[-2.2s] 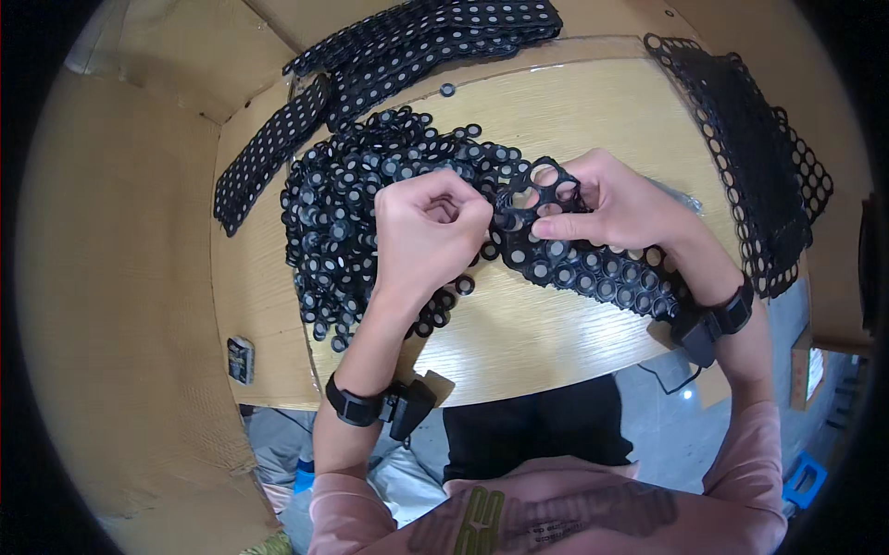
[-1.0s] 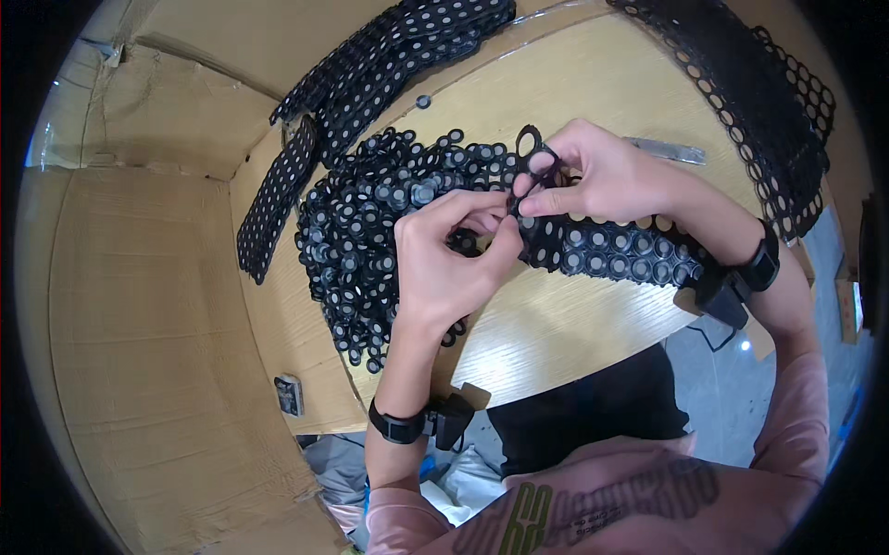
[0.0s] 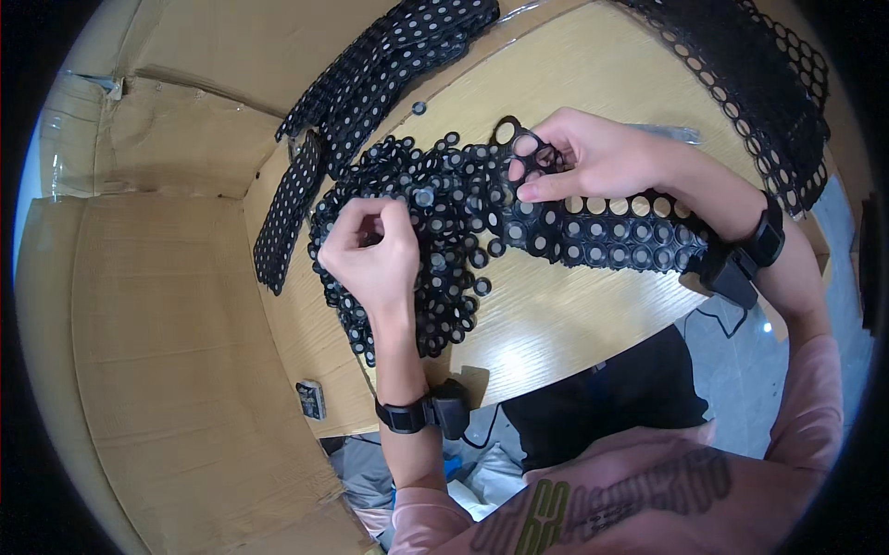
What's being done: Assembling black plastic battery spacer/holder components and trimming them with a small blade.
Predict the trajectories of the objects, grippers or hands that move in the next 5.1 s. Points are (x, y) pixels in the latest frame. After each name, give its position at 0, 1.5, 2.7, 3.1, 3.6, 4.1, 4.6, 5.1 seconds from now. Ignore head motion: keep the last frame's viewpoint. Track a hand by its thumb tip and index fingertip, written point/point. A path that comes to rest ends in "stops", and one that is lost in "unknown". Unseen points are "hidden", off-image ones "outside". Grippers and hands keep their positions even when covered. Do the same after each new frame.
black perforated sheet of round spacers: (553, 228) (555, 240) (566, 205) (566, 219) (569, 224) (561, 241) (570, 217) (582, 220)
left hand: (390, 201)/(399, 199) (519, 220)/(511, 222) (479, 209)/(471, 185) (526, 214)/(506, 193) (527, 220)/(515, 201) (516, 220)/(518, 220) (398, 204)/(413, 202) (424, 207)/(422, 186)
right hand: (521, 205)/(516, 196) (531, 231)/(519, 222) (521, 170)/(527, 154) (540, 206)/(526, 183) (540, 219)/(532, 203) (532, 234)/(530, 222) (532, 198)/(529, 186) (558, 219)/(549, 198)

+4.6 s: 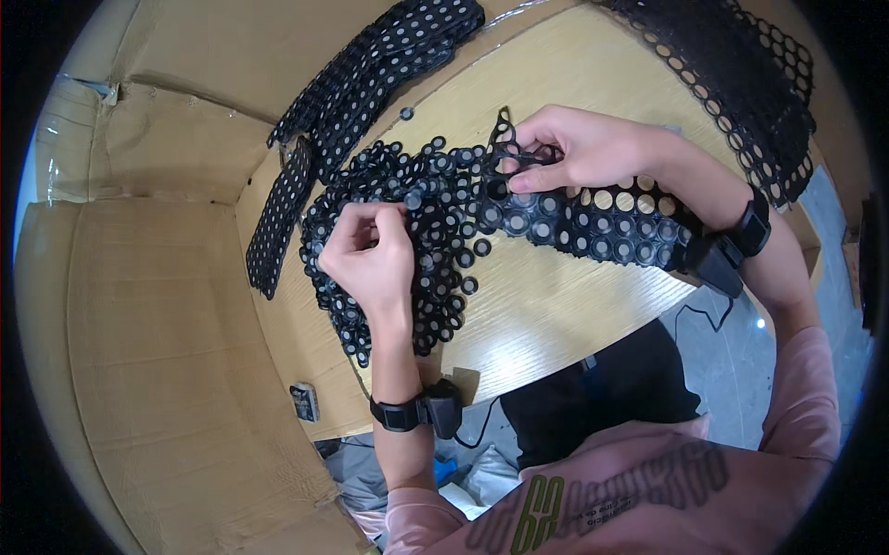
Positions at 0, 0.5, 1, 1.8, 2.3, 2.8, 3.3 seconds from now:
black perforated sheet of round spacers: (553, 215) (564, 217) (553, 229) (555, 237) (558, 212) (539, 224) (533, 236)
left hand: (385, 206)/(400, 204) (411, 208)/(408, 188) (506, 227)/(498, 205) (464, 216)/(472, 230) (410, 199)/(404, 179) (496, 219)/(488, 196) (501, 228)/(503, 223)
right hand: (514, 197)/(512, 187) (540, 217)/(532, 197) (524, 224)/(518, 208) (526, 233)/(530, 218) (506, 187)/(538, 183) (518, 210)/(515, 194) (515, 231)/(513, 217)

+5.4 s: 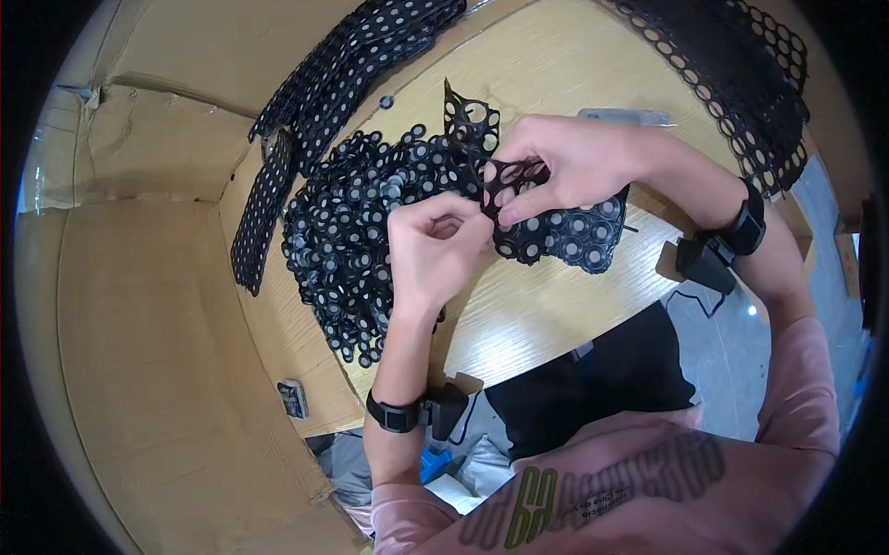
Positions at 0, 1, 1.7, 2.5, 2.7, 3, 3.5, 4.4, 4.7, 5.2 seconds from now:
black perforated sheet of round spacers: (514, 191) (513, 197) (513, 206) (506, 187) (503, 209) (505, 181) (495, 185) (512, 193) (500, 190) (507, 168)
left hand: (481, 221)/(484, 217) (370, 199)/(370, 184) (480, 221)/(482, 205) (466, 212)/(480, 230) (435, 207)/(450, 223) (360, 206)/(365, 205) (431, 215)/(437, 198) (480, 229)/(493, 229) (449, 211)/(458, 216) (361, 205)/(362, 191)
right hand: (508, 226)/(498, 213) (499, 178)/(508, 173) (490, 197)/(491, 197) (496, 230)/(501, 222) (493, 207)/(503, 203) (484, 168)/(493, 173) (520, 218)/(502, 201) (516, 241)/(510, 230) (517, 219)/(512, 209) (521, 187)/(514, 178)

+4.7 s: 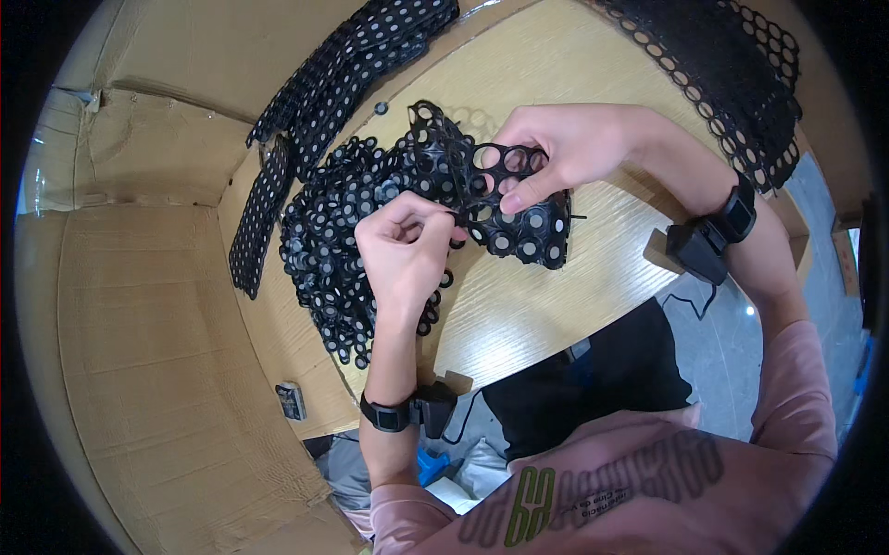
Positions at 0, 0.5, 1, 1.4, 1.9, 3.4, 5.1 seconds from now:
black perforated sheet of round spacers: (493, 191) (500, 170) (516, 169) (536, 132) (541, 145) (549, 233) (596, 209)
left hand: (443, 213)/(452, 217) (357, 207)/(358, 194) (386, 542)/(401, 529) (374, 553)/(392, 542) (415, 531)/(419, 521) (584, 304)/(570, 305) (580, 308)/(580, 276)
right hand: (510, 219)/(505, 209) (514, 188)/(507, 179) (521, 169)/(507, 149) (569, 127)/(554, 114) (620, 199)/(585, 147) (594, 301)/(583, 289) (637, 282)/(639, 248)

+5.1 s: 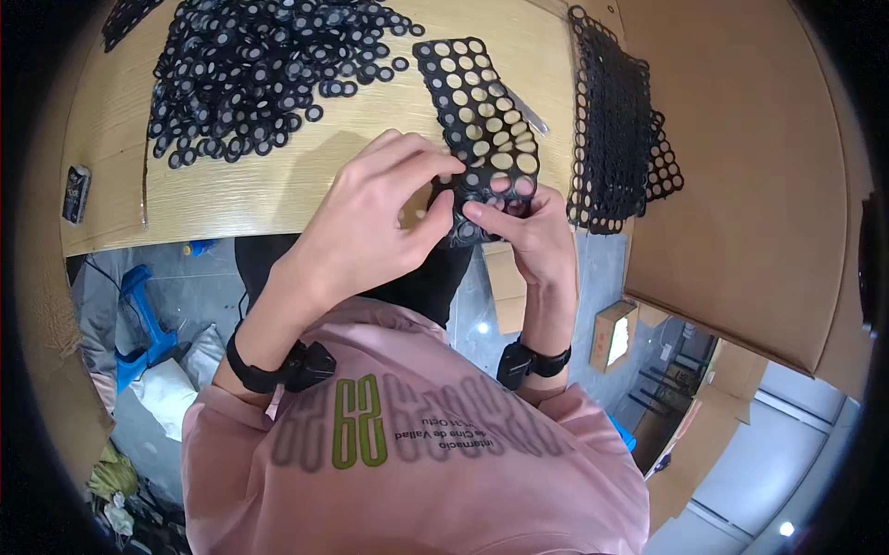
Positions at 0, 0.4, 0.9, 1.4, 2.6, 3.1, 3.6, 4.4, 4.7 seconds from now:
black perforated sheet of round spacers: (489, 139) (483, 141) (474, 137) (469, 134) (498, 146) (504, 137) (487, 145) stops
left hand: (439, 192)/(459, 168) (445, 201)/(450, 174) (445, 199)/(440, 199) (421, 166)/(416, 178) (331, 100)/(340, 75) (475, 219)/(485, 188) (469, 239)/(464, 228) (489, 243)/(471, 244) (491, 241)/(475, 246)
right hand: (473, 209)/(486, 189) (463, 206)/(468, 190) (457, 214)/(462, 190) (463, 209)/(466, 183) (525, 232)/(530, 199) (503, 219)/(503, 199) (483, 241)/(487, 226) (497, 260)/(497, 243) (499, 265)/(500, 248)

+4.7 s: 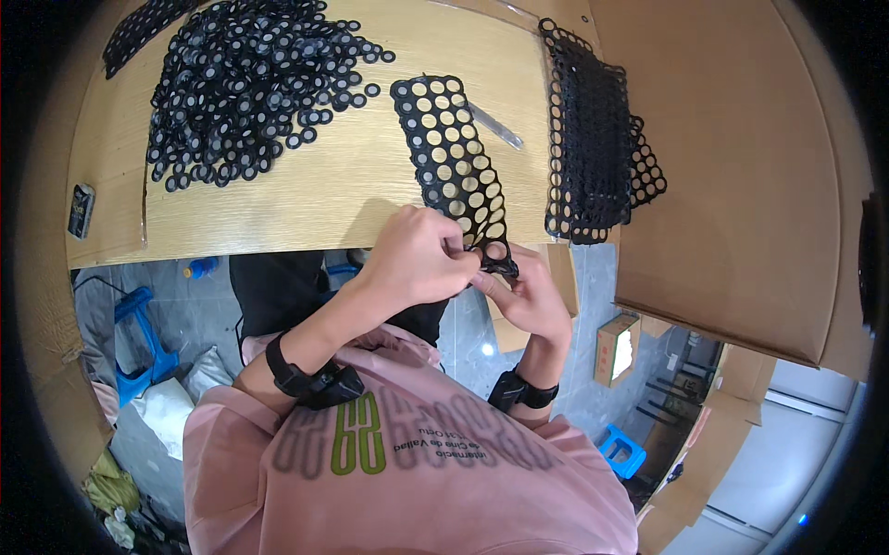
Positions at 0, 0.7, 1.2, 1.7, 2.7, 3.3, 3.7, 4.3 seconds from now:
black perforated sheet of round spacers: (453, 169) (486, 177) (505, 162) (499, 169) (499, 169) (482, 161) (477, 168) (433, 192)
left hand: (464, 257)/(449, 262) (310, 134)/(313, 127) (273, 128)/(271, 116) (275, 133)/(273, 126) (283, 148)/(279, 138) (300, 159)/(301, 150) (306, 163)/(306, 151) (365, 234)/(340, 200)
right hand: (473, 280)/(474, 263) (544, 257)/(554, 257) (577, 205)/(596, 197) (688, 183)/(712, 155) (676, 191)/(708, 142) (488, 205)/(522, 167) (491, 212)/(515, 168) (487, 131)/(507, 115)

